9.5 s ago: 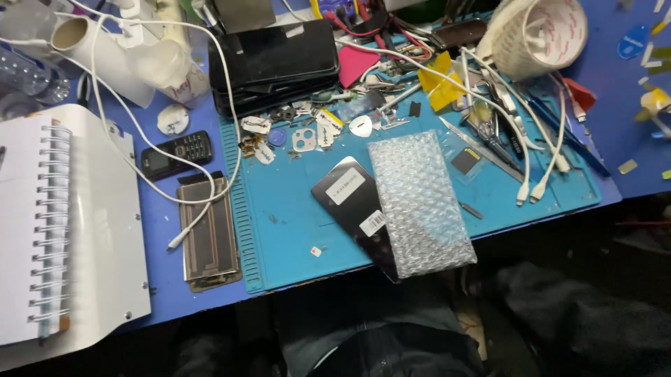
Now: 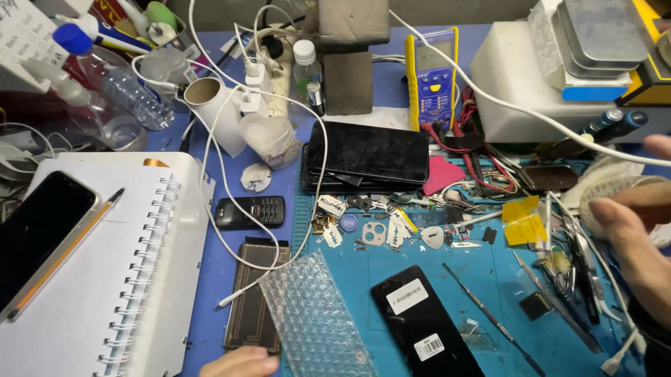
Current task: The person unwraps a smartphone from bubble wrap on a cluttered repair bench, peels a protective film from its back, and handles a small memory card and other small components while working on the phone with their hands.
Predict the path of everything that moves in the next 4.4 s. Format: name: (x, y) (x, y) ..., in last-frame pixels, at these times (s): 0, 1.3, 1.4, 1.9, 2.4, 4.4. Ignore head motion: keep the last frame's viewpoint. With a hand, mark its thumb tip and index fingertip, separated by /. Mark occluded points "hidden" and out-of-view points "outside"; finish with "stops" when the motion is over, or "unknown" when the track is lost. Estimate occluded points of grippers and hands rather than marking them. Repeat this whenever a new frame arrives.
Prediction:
left hand: outside/(270, 364) (316, 350)/(302, 334) (315, 350)/(302, 333) (315, 347)/(302, 332) (313, 346)/(305, 332) (309, 351)/(310, 343)
right hand: (602, 213)/(648, 152) (422, 351)/(473, 279) (422, 353)/(475, 277) (503, 255)/(535, 223) (599, 154)/(567, 137) (603, 92)/(598, 53)

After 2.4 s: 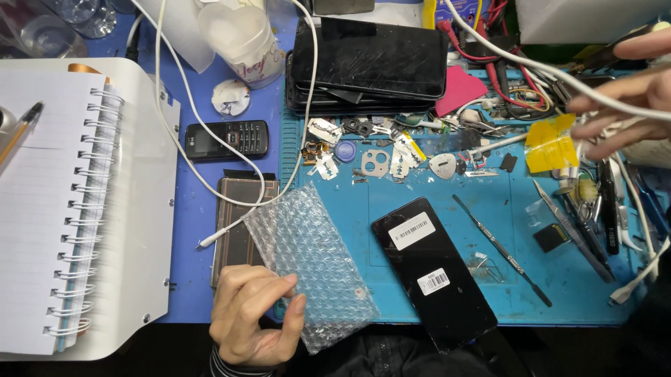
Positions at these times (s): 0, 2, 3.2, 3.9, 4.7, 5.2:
left hand: (302, 294)/(291, 281) (298, 296)/(299, 289) (303, 302)/(301, 296) (304, 294)/(304, 293) (305, 301)/(315, 300) (307, 294)/(309, 299)
right hand: (650, 60)/(611, 40) outside outside unknown

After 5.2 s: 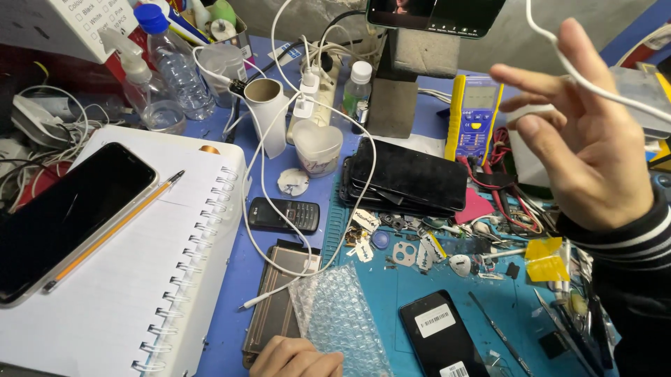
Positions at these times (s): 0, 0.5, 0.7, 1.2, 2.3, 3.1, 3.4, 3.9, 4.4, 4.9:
blue smartphone with barcode stickers: (447, 350) (447, 350) (447, 350) (447, 350) outside (493, 372) outside outside outside outside
bubble wrap sleeve: (338, 330) (347, 336) (351, 339) (367, 370) (330, 302) stops
small white sticker scrap: (386, 371) (386, 371) (386, 371) hidden hidden outside outside hidden hidden hidden
left hand: (339, 354)/(340, 359) (340, 362)/(344, 354) outside/(355, 365) outside outside outside outside outside (429, 315)/(432, 315) (515, 285)/(509, 279)
right hand: (524, 126)/(563, 26) (586, 157)/(584, 104) (593, 280)/(598, 227) (556, 360)/(557, 351) outside/(500, 341) outside/(518, 338) outside/(513, 354) outside/(504, 355) outside/(489, 360) outside/(480, 355)

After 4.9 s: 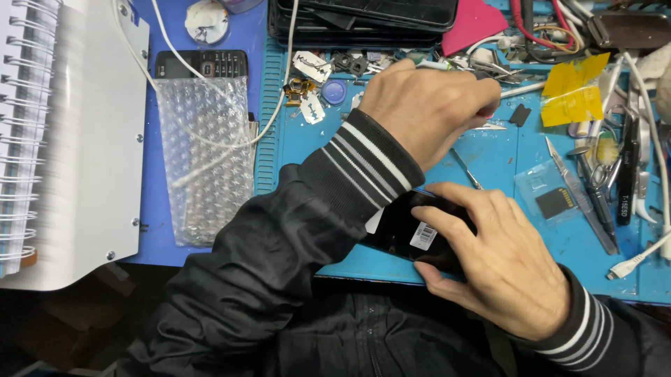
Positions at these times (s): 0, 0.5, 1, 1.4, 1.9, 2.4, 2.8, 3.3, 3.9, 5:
blue smartphone with barcode stickers: (417, 230) (421, 228) (341, 252) (303, 281) (314, 244) (308, 239) (310, 243) (318, 243) (315, 243) (294, 232)
double-ended metal pry tool: (472, 178) (472, 178) (472, 178) (472, 178) (494, 209) (491, 215) stops
memory card adapter in clear sleeve: (555, 202) (555, 202) (555, 202) (555, 202) (555, 202) (555, 202) (554, 191) (554, 180) outside outside
left hand: (482, 111)/(475, 104) (341, 179)/(314, 128) (334, 242)/(363, 206) (290, 266)/(358, 216) (306, 212)/(362, 178) (271, 226)/(357, 167) (285, 235)/(355, 170) (302, 230)/(360, 173) (301, 232)/(359, 171) (249, 203)/(331, 157)
right hand: (423, 266)/(419, 206) (415, 252)/(437, 184) (362, 337)/(359, 214) (529, 225)/(538, 191) (505, 216)/(506, 198) (630, 174)/outside (530, 210)/(571, 146) (551, 198)/(560, 154) outside (570, 132)/(552, 123)

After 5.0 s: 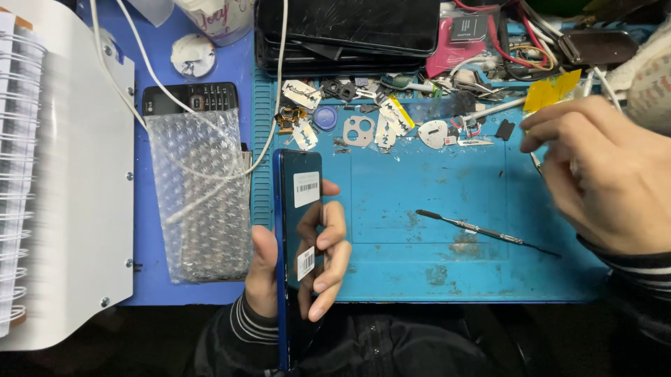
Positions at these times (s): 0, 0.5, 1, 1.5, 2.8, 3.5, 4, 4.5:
blue smartphone with barcode stickers: (300, 257) (262, 253) (288, 252) (372, 280) (373, 279) (345, 263) (351, 268) (350, 269)
double-ended metal pry tool: (488, 232) (488, 232) (488, 232) (488, 232) (488, 232) (481, 227) (490, 219) (486, 254)
left hand: (257, 229)/(332, 184) (207, 222)/(295, 181) (256, 229)/(317, 180) (380, 321)/(387, 191) (375, 324)/(389, 193) (376, 298)/(334, 163) (379, 300)/(341, 168) (379, 307)/(342, 172)
right hand: (556, 151)/(537, 143) (478, 132)/(472, 106) (544, 128)/(543, 103) (478, 129)/(467, 89) (457, 81)/(464, 67) (464, 239)/(472, 214) (496, 224)/(508, 213) (454, 86)/(452, 66)

